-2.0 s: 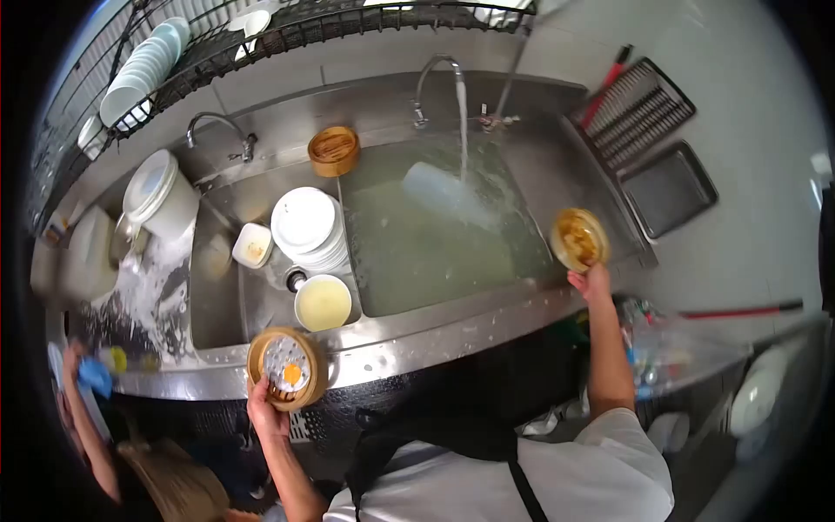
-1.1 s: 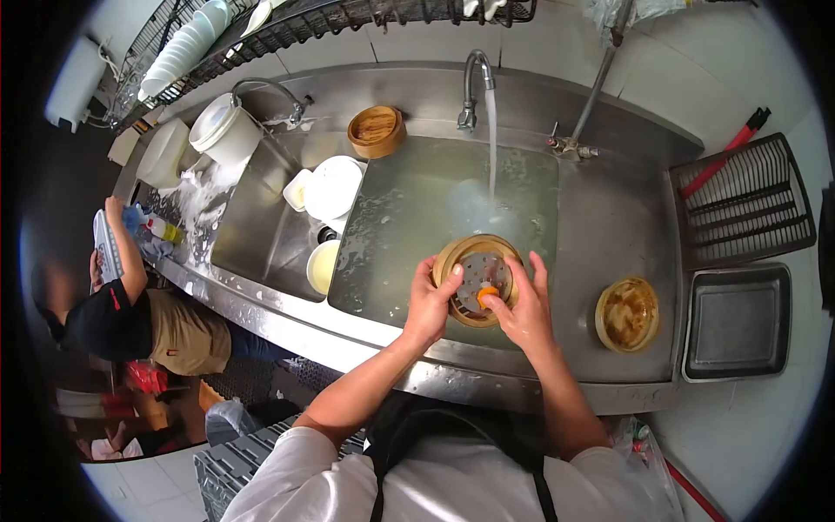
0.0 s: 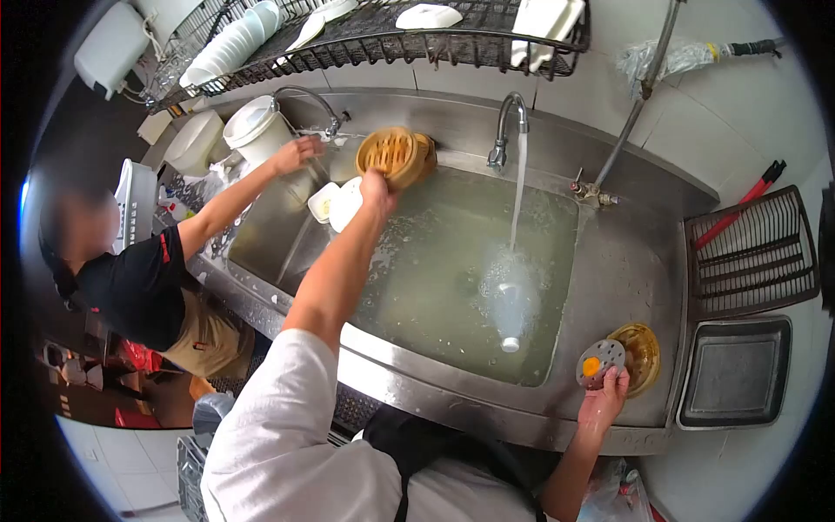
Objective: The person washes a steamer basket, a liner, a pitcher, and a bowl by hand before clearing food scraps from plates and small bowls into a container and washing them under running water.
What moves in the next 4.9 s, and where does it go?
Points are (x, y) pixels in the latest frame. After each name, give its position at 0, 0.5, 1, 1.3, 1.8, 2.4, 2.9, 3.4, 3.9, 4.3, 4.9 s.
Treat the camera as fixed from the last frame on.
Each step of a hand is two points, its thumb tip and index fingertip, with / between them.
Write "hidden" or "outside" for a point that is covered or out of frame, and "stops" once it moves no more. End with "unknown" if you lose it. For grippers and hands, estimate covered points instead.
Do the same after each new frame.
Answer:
bamboo steamer basket: (390, 158) (407, 144) stops
round perforated steamer liner: (601, 364) (567, 355) (595, 360) (568, 342) (479, 338) (409, 380) (401, 406) (393, 423) (422, 396) (457, 380) (453, 377)
orange carrot slice: (591, 367) (556, 357) (584, 360) (556, 338) (453, 336) hidden hidden hidden (411, 398) (444, 382) (440, 379)
left hand: (380, 168)/(385, 157) (407, 153)/(407, 158) (515, 350)/(507, 316) (562, 356)/(553, 324) (473, 337)/(456, 306) (393, 367)/(387, 357) (372, 403)/(377, 393) (369, 414)/(380, 415) (398, 380)/(408, 373) (437, 364)/(447, 355) (433, 360)/(440, 363)
right hand: (615, 370)/(615, 364) (586, 358)/(586, 357) (614, 364)/(614, 360) (580, 352)/(585, 352) (491, 350)/(501, 346) (415, 381)/(419, 374) (409, 409)/(410, 399) (399, 426)/(399, 413) (429, 397)/(433, 384) (466, 381)/(475, 369) (460, 377)/(467, 365)

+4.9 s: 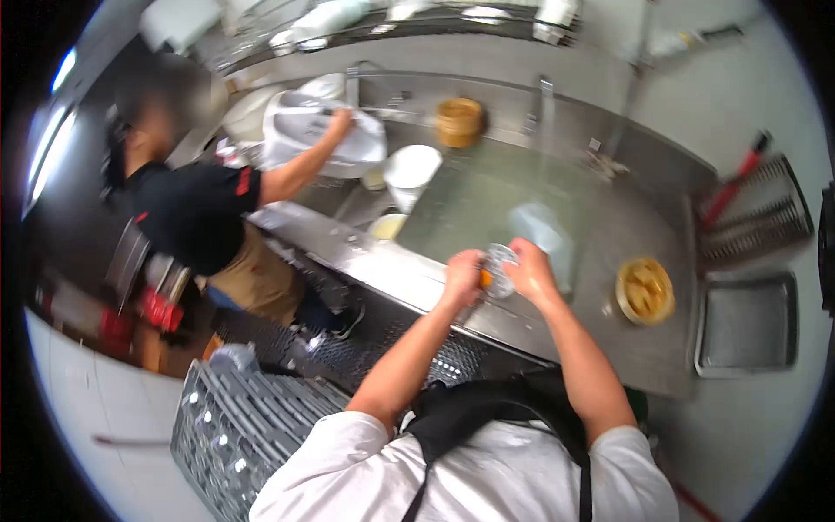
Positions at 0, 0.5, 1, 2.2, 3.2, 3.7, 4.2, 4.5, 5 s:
round perforated steamer liner: (498, 270) (491, 270) (462, 285) (362, 399) (370, 429) (368, 405) (365, 400) (360, 391) (347, 392)
translucent cut plastic pitcher: (543, 236) (543, 236) (543, 236) (543, 236) (521, 211) (519, 219) (523, 229) (488, 166) (416, 144)
orange carrot slice: (485, 278) (480, 282) (445, 296) hidden hidden hidden hidden hidden hidden
left hand: (481, 257)/(486, 262) (475, 262)/(480, 254) (460, 292)/(438, 275) (365, 404)/(363, 403) (371, 432)/(370, 434) (371, 410)/(369, 411) (367, 405)/(366, 408) (360, 395)/(357, 390) (346, 396)/(342, 389)
right hand: (506, 264)/(511, 253) (499, 261)/(502, 251) (470, 273)/(472, 261) (519, 248)/(544, 234) (516, 246)/(517, 245) (515, 241)/(528, 239) (541, 217)/(542, 225) (512, 160)/(516, 173) (420, 121)/(432, 130)

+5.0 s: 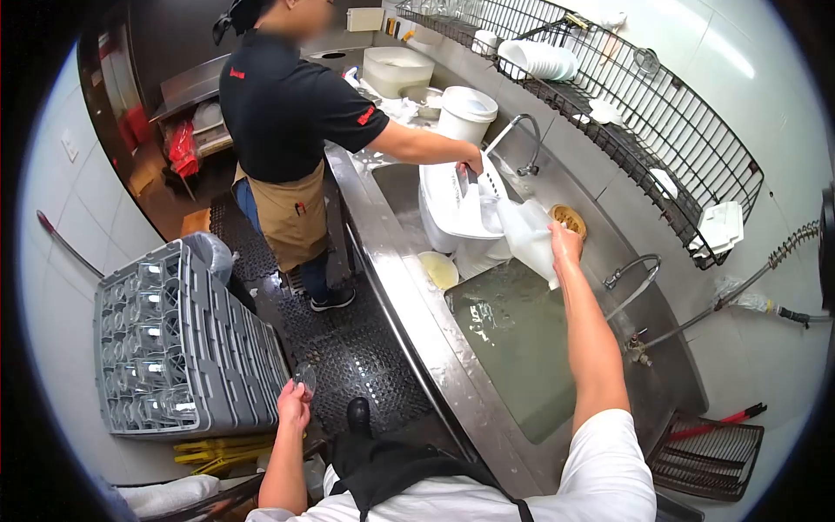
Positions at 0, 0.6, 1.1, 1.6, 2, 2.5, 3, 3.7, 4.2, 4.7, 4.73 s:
round perforated steamer liner: (304, 381) (305, 383) (316, 386) (336, 378) (330, 382) (334, 388) (424, 369) (500, 364) (504, 368) (499, 376) (499, 376)
translucent cut plastic pitcher: (531, 238) (510, 184) (575, 295) (556, 338) (545, 344) (546, 306) (563, 333) (593, 375) stops
left hand: (301, 384)/(301, 375) (303, 387)/(301, 377) (313, 388)/(311, 380) (334, 383)/(333, 375) (327, 387)/(327, 378) (331, 391)/(328, 379) (412, 365)/(415, 351) (481, 352)/(483, 349) (483, 358)/(487, 361) (481, 369)/(484, 370) (481, 369)/(484, 370)
right hand: (551, 223)/(551, 235) (502, 193)/(514, 189) (572, 303)/(581, 311) (534, 372)/(543, 367) (550, 351)/(545, 361) (563, 306)/(556, 313) (570, 341)/(563, 350) (518, 372)/(520, 363) (516, 371)/(520, 376) (510, 377)/(514, 378) (510, 378)/(514, 379)

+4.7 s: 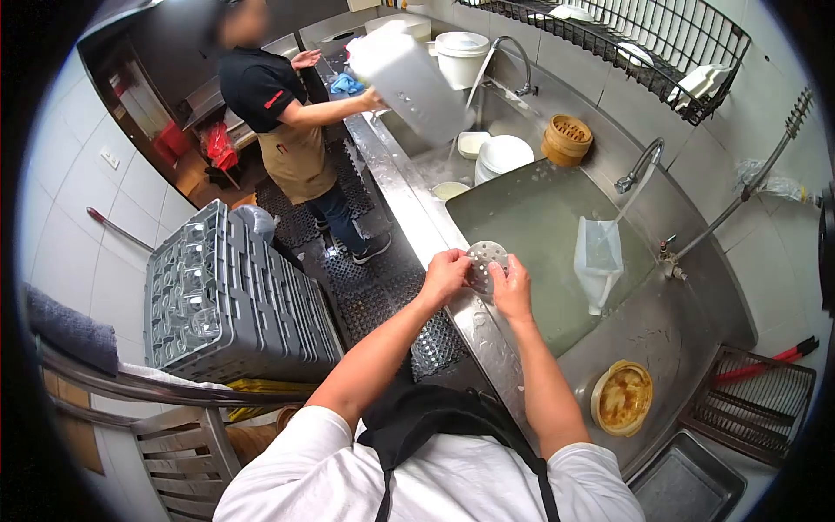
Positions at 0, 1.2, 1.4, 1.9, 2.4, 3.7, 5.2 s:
round perforated steamer liner: (487, 266) (492, 277) (493, 281) (486, 282) (483, 278) (529, 255) (556, 298)
left hand: (469, 261)/(474, 263) (484, 269)/(486, 267) (482, 271)/(479, 261) (476, 273)/(475, 268) (468, 270)/(467, 264) (520, 245)/(519, 257) (371, 278)/(376, 280)
right hand: (493, 263)/(501, 267) (508, 264)/(510, 264) (507, 266)/(502, 264) (506, 270)/(497, 263) (523, 270)/(518, 259) (549, 242)/(542, 250) (560, 319)/(569, 321)

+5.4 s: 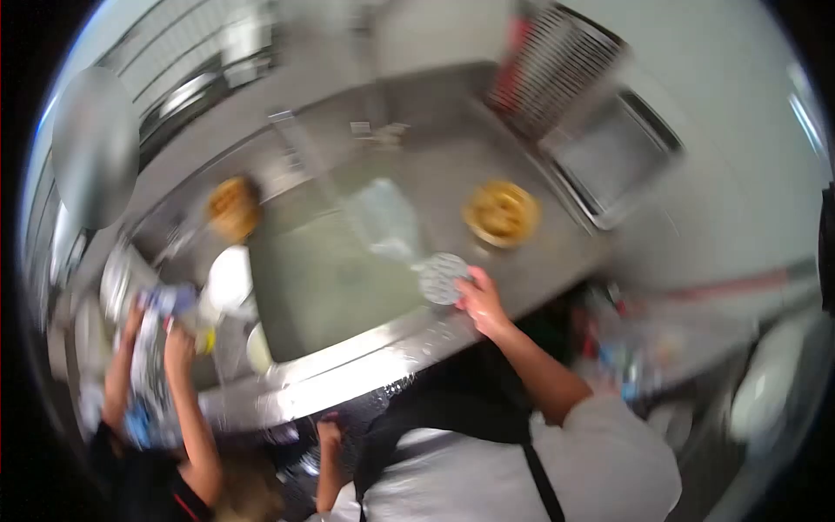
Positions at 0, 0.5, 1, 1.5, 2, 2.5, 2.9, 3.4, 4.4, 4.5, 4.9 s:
round perforated steamer liner: (444, 279) (517, 285) (492, 254) (510, 172) (510, 172) (510, 172) (510, 172) hidden hidden hidden hidden
sauce-stained tan clay bowl: (501, 214) (501, 214) (501, 214) (501, 214) (502, 214) (496, 215) (418, 227) (328, 292) (254, 304) (242, 312) (223, 327)
orange carrot slice: hidden hidden hidden hidden hidden hidden hidden hidden (201, 367) (184, 356) (192, 364)
left hand: (333, 416)/(336, 411) (343, 416)/(346, 416) (357, 440)/(359, 441) (399, 460)/(398, 460) (392, 452)/(391, 451) (398, 467)/(399, 468) (376, 465)/(379, 465) (354, 472)/(360, 473) (194, 358)/(199, 358) (177, 348)/(182, 347) (184, 357)/(188, 355)
right hand: (458, 280)/(458, 272) (524, 290)/(520, 288) (507, 251)/(503, 250) (541, 188)/(540, 198) (526, 200)/(524, 209) (522, 217)/(519, 223) (448, 227)/(447, 222) (352, 282)/(355, 279) (269, 296)/(275, 291) (255, 305)/(262, 299) (233, 316)/(236, 308)

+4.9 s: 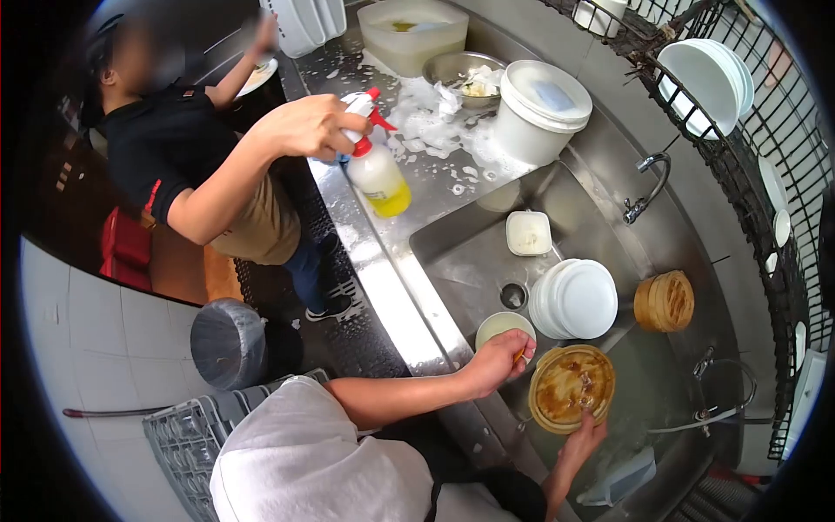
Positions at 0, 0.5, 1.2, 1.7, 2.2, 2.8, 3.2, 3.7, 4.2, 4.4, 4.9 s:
sauce-stained tan clay bowl: (571, 388) (589, 417) (593, 423) (582, 400) (557, 361) (529, 347) (522, 277) (538, 238) (526, 256) (517, 253) (520, 262)
orange carrot slice: (521, 359) (516, 406) (478, 323) outside hidden hidden hidden hidden hidden hidden hidden
left hand: (524, 335)/(532, 348) (514, 393)/(526, 391) (475, 324)/(476, 308) (479, 2)/outside (504, 241)/(499, 227) (509, 348)/(513, 328) (504, 290)/(502, 277) (528, 245)/(524, 237) (513, 249)/(516, 247) (504, 247)/(506, 243) (503, 252)/(505, 248)
right hand: (590, 409)/(594, 398) (601, 441)/(604, 427) (605, 449)/(609, 436) (593, 425)/(599, 414) (574, 386)/(578, 377) (553, 371)/(552, 364) (615, 210)/(639, 212) (584, 246)/(578, 246) (524, 248)/(524, 248) (512, 258)/(514, 252) (532, 253)/(539, 248)

